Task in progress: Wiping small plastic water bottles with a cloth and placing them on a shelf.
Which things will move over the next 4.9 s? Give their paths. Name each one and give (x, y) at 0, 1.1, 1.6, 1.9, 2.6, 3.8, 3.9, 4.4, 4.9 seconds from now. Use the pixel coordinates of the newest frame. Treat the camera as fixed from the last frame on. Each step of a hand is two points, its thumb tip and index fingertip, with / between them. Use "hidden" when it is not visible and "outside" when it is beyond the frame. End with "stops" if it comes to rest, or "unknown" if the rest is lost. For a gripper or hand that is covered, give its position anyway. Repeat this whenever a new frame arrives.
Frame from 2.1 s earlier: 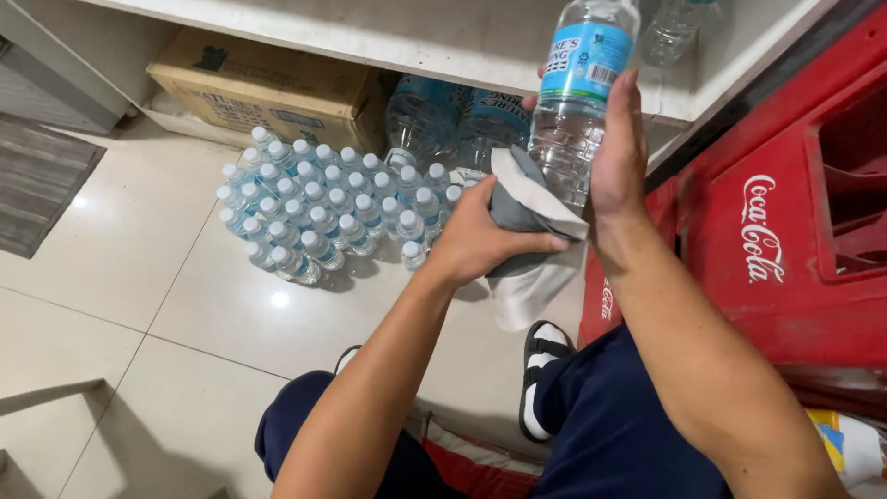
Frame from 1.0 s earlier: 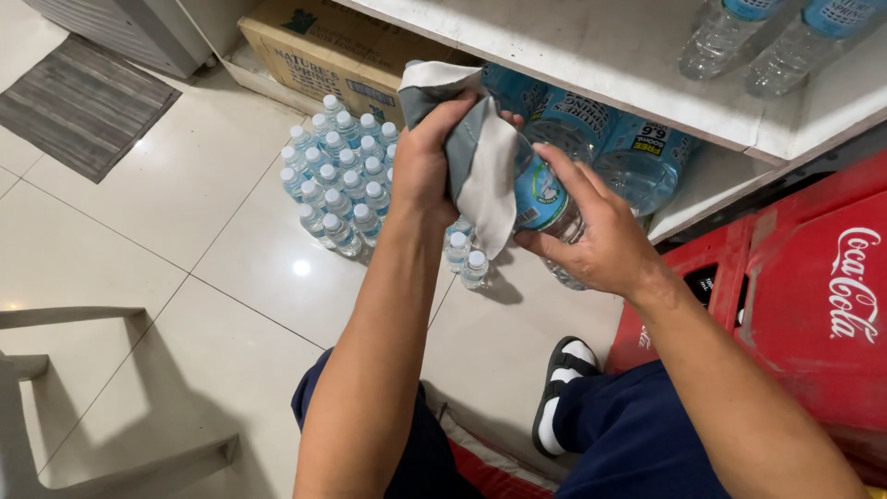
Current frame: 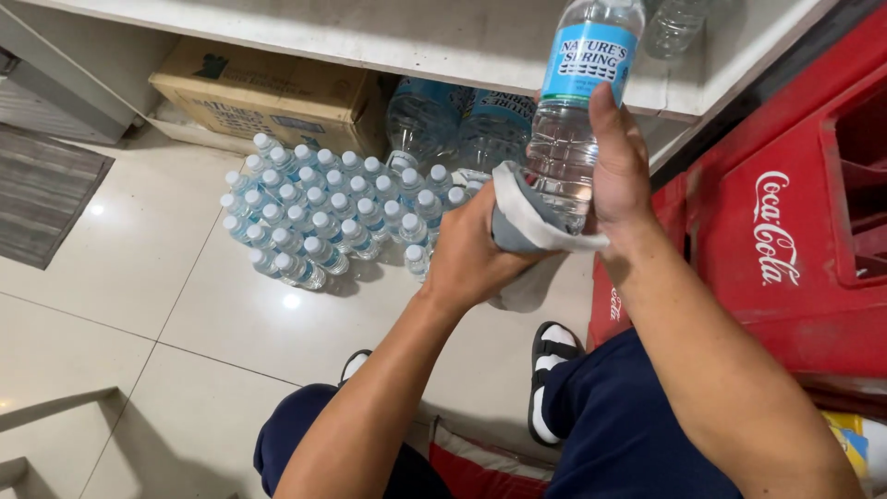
grey and white cloth: (532, 229) (492, 223) (364, 169) (366, 171) (540, 219) (467, 210) (440, 193) (372, 170) (531, 217)
small blue-label water bottle: (578, 104) (489, 133) (444, 215) (452, 208) (592, 97) (471, 155) (461, 186) (460, 221) (570, 101)
left hand: (560, 248)/(531, 186) (501, 183)/(502, 169) (344, 126)/(373, 119) (352, 135)/(385, 128) (579, 248)/(542, 180) (466, 165)/(475, 150) (430, 149)/(437, 136) (364, 143)/(378, 134) (562, 227)/(521, 177)
right hand: (608, 92)/(558, 95) (531, 129)/(517, 104) (426, 263)/(431, 163) (439, 253)/(444, 188) (638, 72)/(577, 70) (500, 160)/(497, 122) (462, 204)/(473, 138) (444, 242)/(448, 197) (622, 75)/(566, 73)

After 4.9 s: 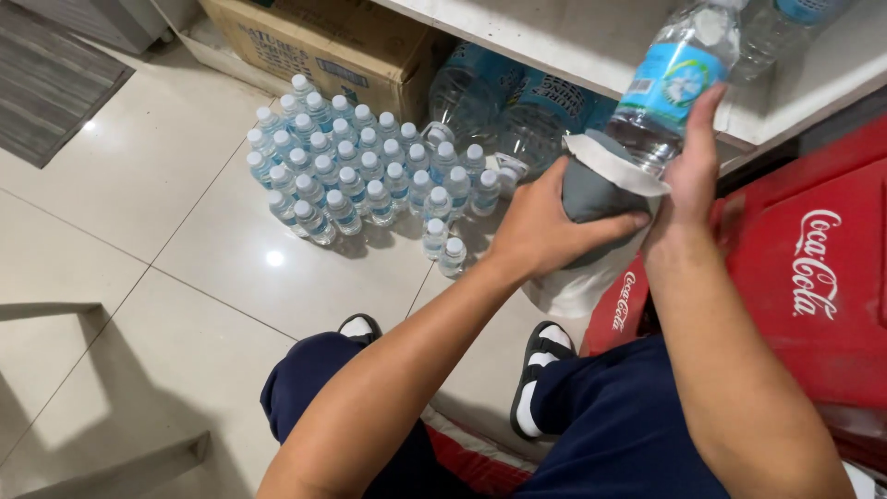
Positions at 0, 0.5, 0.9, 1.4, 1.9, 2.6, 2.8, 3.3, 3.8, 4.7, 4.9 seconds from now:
grey and white cloth: (600, 208) (604, 219) (591, 254) (495, 166) (495, 166) (500, 165) (485, 161) (495, 144) (498, 176) (504, 181) (542, 177)
small blue-label water bottle: (665, 100) (700, 115) (701, 127) (633, 123) (641, 130) (622, 128) (590, 164) (610, 135) (645, 144) (657, 148) (661, 126)
left hand: (636, 221)/(595, 167) (639, 251)/(622, 186) (624, 232)/(627, 224) (480, 123)/(497, 119) (486, 107)/(515, 120) (491, 113)/(496, 125) (479, 109)/(494, 120) (484, 104)/(488, 97) (509, 122)/(530, 147) (515, 123)/(536, 153) (552, 145)/(536, 135)
right hand: (736, 82)/(664, 72) (780, 86)/(695, 76) (750, 107)/(669, 89) (628, 138)/(651, 106) (628, 174)/(681, 86) (595, 165)/(651, 106) (556, 221)/(624, 134) (648, 128)/(613, 124) (641, 181)/(682, 92) (648, 185)/(678, 108) (707, 113)/(672, 103)

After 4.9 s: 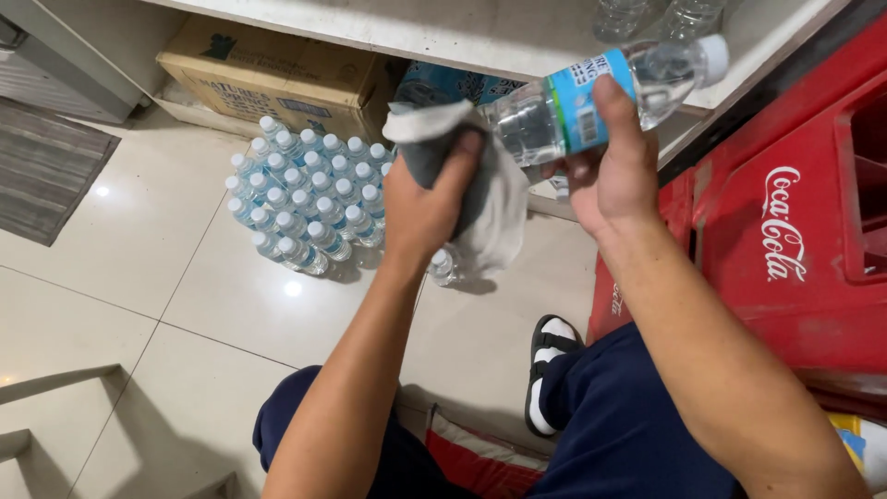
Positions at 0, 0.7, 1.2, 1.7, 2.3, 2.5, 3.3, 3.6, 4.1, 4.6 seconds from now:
grey and white cloth: (474, 177) (491, 234) (457, 174) (411, 163) (546, 215) (556, 212) (548, 217) (562, 240) (515, 222) (410, 164)
small blue-label water bottle: (575, 108) (577, 123) (479, 198) (486, 192) (590, 92) (606, 94) (640, 96) (653, 101) (523, 122) (475, 204)
left hand: (472, 145)/(463, 136) (515, 170)/(531, 190) (452, 125)/(454, 123) (396, 118)/(412, 110) (581, 209)/(548, 167) (582, 237)/(554, 166) (567, 230)/(556, 188) (573, 202)/(579, 191) (505, 165)/(518, 163) (404, 119)/(417, 111)
right hand: (610, 88)/(584, 82) (596, 106)/(565, 79) (470, 196)/(476, 120) (466, 243)/(469, 147) (637, 73)/(584, 73) (682, 50)/(587, 65) (707, 49)/(630, 48) (712, 62)/(647, 63) (566, 127)/(562, 90) (451, 233)/(466, 158)

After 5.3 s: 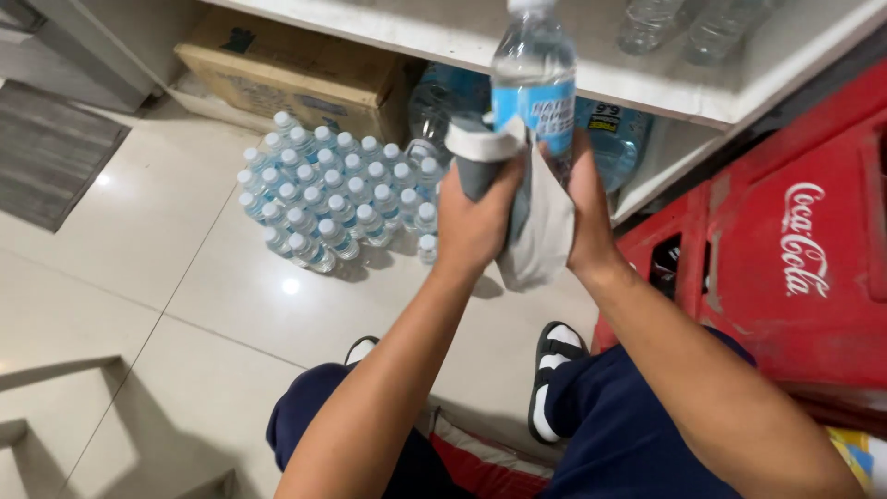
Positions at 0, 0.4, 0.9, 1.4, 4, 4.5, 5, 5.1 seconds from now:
grey and white cloth: (516, 197) (566, 213) (551, 252) (577, 332) hidden hidden (405, 410) (411, 419)
small blue-label water bottle: (534, 114) (621, 93) (609, 61) outside outside stops
left hand: (522, 164)/(510, 150) (582, 238)/(560, 161) (537, 276)/(522, 231) (546, 349)/(545, 296) unknown
right hand: (548, 149)/(541, 123) (618, 103)/(590, 104) (564, 104)/(598, 63) (570, 4)/outside outside outside (474, 219)/(469, 191) (479, 214)/(480, 195)

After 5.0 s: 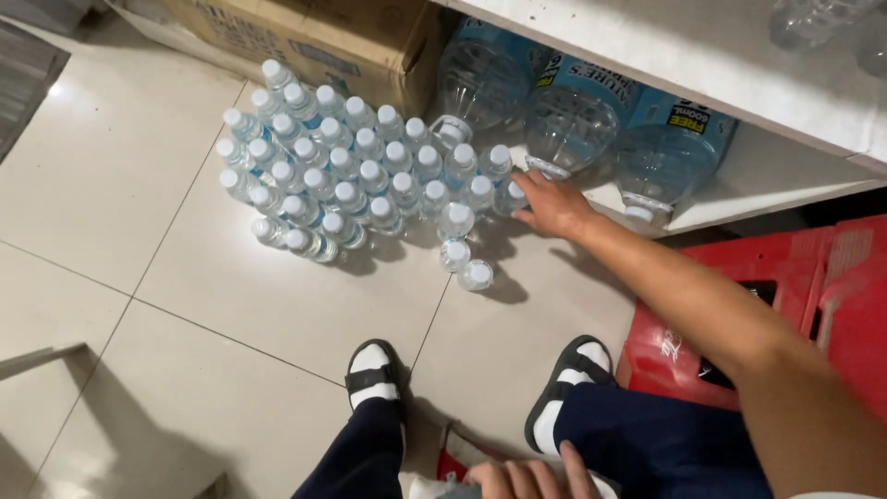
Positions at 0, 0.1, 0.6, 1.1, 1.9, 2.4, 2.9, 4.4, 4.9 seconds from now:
grey and white cloth: (446, 489) (450, 493) (442, 445) (568, 345) (631, 235) (507, 168) (647, 290) (514, 197) (702, 307)
small blue-label water bottle: (510, 197) (513, 195) (618, 67) (719, 26) (592, 87) (540, 193) (636, 107) (539, 172) (738, 85)
left hand: (559, 449)/(554, 442) (556, 459)/(549, 441) (527, 477)/(527, 396) (571, 379)/(544, 315) (700, 179)/(639, 122) (532, 101)/(529, 71) (725, 282)/(652, 193) (525, 146)/(510, 114) (763, 359)/(707, 227)
right hand: (517, 217)/(514, 180) (520, 206)/(523, 182) (611, 130)/(597, 85) (855, 107)/(727, 94) (626, 251)/(694, 138) (614, 240)/(568, 179) (785, 88)/(701, 73) (592, 238)/(549, 185) outside/(770, 105)

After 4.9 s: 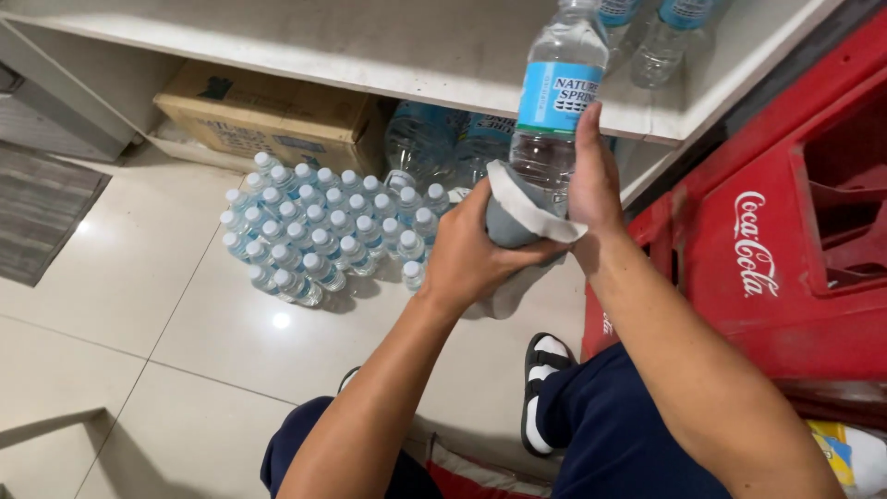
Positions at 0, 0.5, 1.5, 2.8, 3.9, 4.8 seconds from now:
grey and white cloth: (524, 226) (511, 251) (416, 187) (418, 188) (522, 239) (442, 205)
small blue-label water bottle: (557, 114) (564, 121) (452, 176) (457, 218) (531, 143) (457, 194)
left hand: (559, 246)/(519, 180) (536, 263)/(522, 210) (405, 146)/(405, 136) (411, 144)/(409, 134) (547, 277)/(487, 169) (457, 163)/(440, 154)
right hand: (601, 110)/(546, 113) (619, 111)/(568, 107) (456, 205)/(448, 177) (464, 214)/(459, 166) (582, 129)/(533, 132) (484, 191)/(468, 157)

